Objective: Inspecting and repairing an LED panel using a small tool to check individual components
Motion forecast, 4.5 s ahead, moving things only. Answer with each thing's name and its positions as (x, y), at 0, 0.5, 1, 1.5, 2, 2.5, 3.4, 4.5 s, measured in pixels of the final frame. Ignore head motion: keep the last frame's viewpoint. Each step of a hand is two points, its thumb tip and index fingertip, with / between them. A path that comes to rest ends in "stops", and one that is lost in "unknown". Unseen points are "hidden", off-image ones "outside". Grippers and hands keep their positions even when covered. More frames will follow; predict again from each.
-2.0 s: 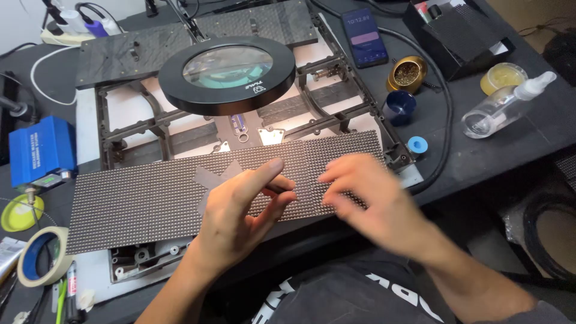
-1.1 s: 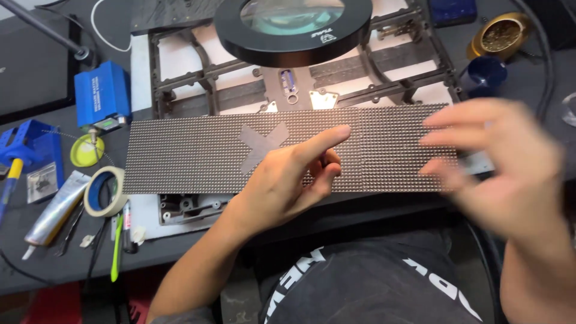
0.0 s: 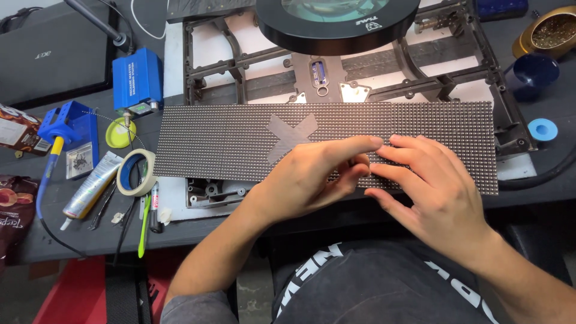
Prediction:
long black LED panel with tape X: (328, 145) (326, 146) (328, 146) (325, 147) (323, 147) (321, 147) (322, 148) (315, 151)
left hand: (359, 171)/(374, 143) (379, 183)/(404, 164) (381, 182)/(390, 150) (374, 175)/(393, 148) (377, 184)/(391, 147) (366, 189)/(399, 152) (368, 179)/(381, 146) (329, 174)/(343, 148)
right hand: (370, 187)/(375, 168) (372, 189)/(376, 156) (373, 191)/(376, 170) (370, 189)/(374, 168) (370, 188)/(375, 168) (366, 186)/(379, 172) (366, 187)/(368, 165) (356, 190)/(359, 185)

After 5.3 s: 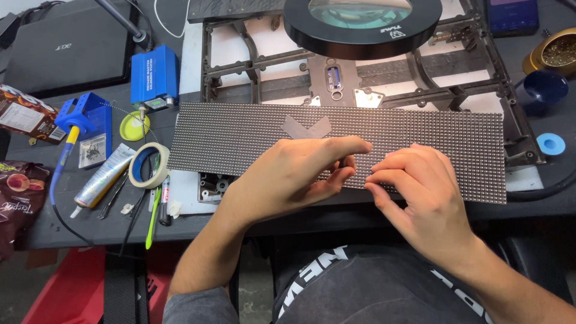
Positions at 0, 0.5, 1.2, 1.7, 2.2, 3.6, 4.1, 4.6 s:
long black LED panel with tape X: (335, 149) (334, 150) (315, 145) stops
small blue plastic cup: (542, 92) (542, 92) (542, 92) (542, 92) (542, 87) (348, 87) stops
left hand: (347, 171)/(364, 151) (354, 175)/(367, 152) (354, 179)/(390, 159) (368, 168)/(388, 134) (351, 175)/(382, 148) (341, 164)/(357, 135) (336, 180)/(357, 153) (334, 175)/(344, 152)
right hand: (368, 184)/(375, 179) (367, 184)/(375, 180) (422, 181)/(420, 179) (560, 83)/(566, 78) (541, 99)/(547, 95) unknown

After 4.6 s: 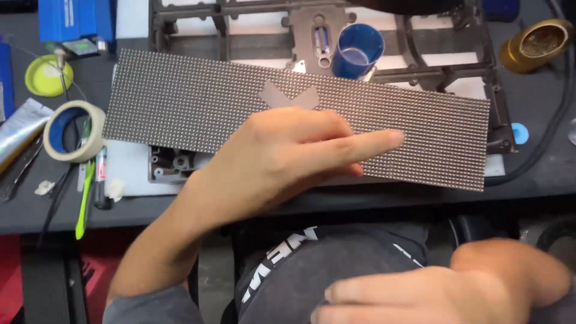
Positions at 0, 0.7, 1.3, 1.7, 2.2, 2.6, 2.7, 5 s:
long black LED panel with tape X: (297, 119) (317, 127) (316, 128) (317, 129) (316, 130) (318, 130) (317, 130) hidden
small screwdriver with pink cap: hidden hidden hidden (306, 127) (291, 127) (292, 128) (291, 128) hidden
left hand: (362, 165)/(394, 138) (367, 172)/(403, 126) (334, 157)/(390, 124) (316, 145)/(330, 87) (304, 144)/(312, 96) (304, 148)/(315, 98) (306, 146)/(313, 99) (298, 196)/(320, 187)
right hand: outside (346, 177)/(355, 158) (338, 170)/(345, 162) (331, 173)/(338, 166) (337, 174)/(346, 167) stops

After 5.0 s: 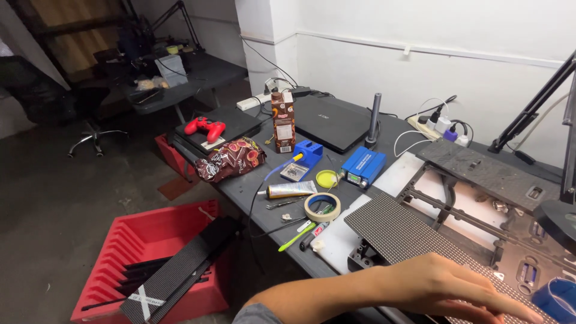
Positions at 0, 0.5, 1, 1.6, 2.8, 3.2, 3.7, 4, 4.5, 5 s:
small screwdriver with pink cap: hidden hidden hidden hidden (517, 285) (515, 282) (503, 283) (506, 285) (508, 287) (510, 287)
left hand: (488, 323)/(523, 315) (496, 319)/(536, 312) (498, 307)/(540, 305) (512, 300)/(549, 295) (522, 299)/(550, 277) (520, 296)/(546, 274) (508, 300)/(535, 280) (511, 301)/(538, 284) (513, 301)/(540, 286) (516, 306)/(541, 286)

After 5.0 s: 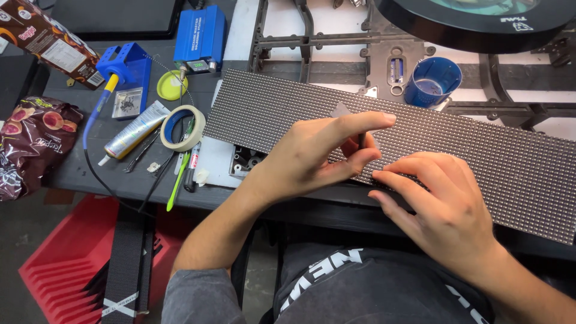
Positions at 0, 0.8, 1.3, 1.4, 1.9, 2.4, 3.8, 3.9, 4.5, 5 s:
long black LED panel with tape X: (380, 151) (387, 152) (421, 152) (423, 152) (422, 150) (422, 149) (411, 151) stops
small screwdriver with pink cap: (361, 140) (363, 169) (366, 171) (366, 169) (356, 167) (362, 163) (365, 127) (363, 114) (361, 123) (361, 119)
left hand: (374, 155)/(388, 122) (359, 180)/(341, 174) (367, 182)/(348, 176) (364, 185)/(348, 174) (360, 183)/(347, 172) (367, 176)/(366, 162) (370, 142)/(380, 81) (362, 136)/(371, 76) (365, 133)/(377, 77) (365, 134)/(378, 81)
right hand: (375, 191)/(380, 175) (375, 192)/(381, 173) (385, 194)/(394, 172) (386, 194)/(394, 173) (386, 193)/(394, 174) (386, 193)/(393, 174) (400, 191)/(405, 182) (401, 193)/(406, 184) (404, 193)/(413, 183) (411, 199)/(421, 190)

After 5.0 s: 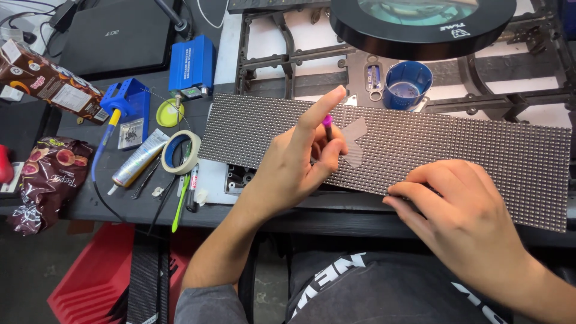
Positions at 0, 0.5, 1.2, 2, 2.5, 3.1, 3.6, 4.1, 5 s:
long black LED panel with tape X: (378, 157) (380, 156) (372, 152) (343, 154) (343, 154) (367, 151) (381, 146) (385, 144) (389, 146)
small screwdriver with pink cap: (328, 131) (338, 143) (328, 172) (321, 154) (317, 155) (414, 123) (454, 134) (459, 136) hidden
left hand: (336, 144)/(338, 95) (346, 154)/(347, 145) (362, 169)/(367, 157) (346, 159)/(339, 152) (341, 156)/(341, 144) (420, 148)/(418, 91) (455, 152)/(473, 104) (461, 154)/(478, 111) (496, 164)/(541, 129)
right hand: (389, 201)/(397, 191) (395, 201)/(404, 191) (408, 192)/(407, 181) (473, 130)/(488, 140) (423, 95)/(416, 76) (439, 212)/(435, 149) (444, 210)/(452, 148) (445, 213)/(457, 149) (448, 212)/(459, 152)

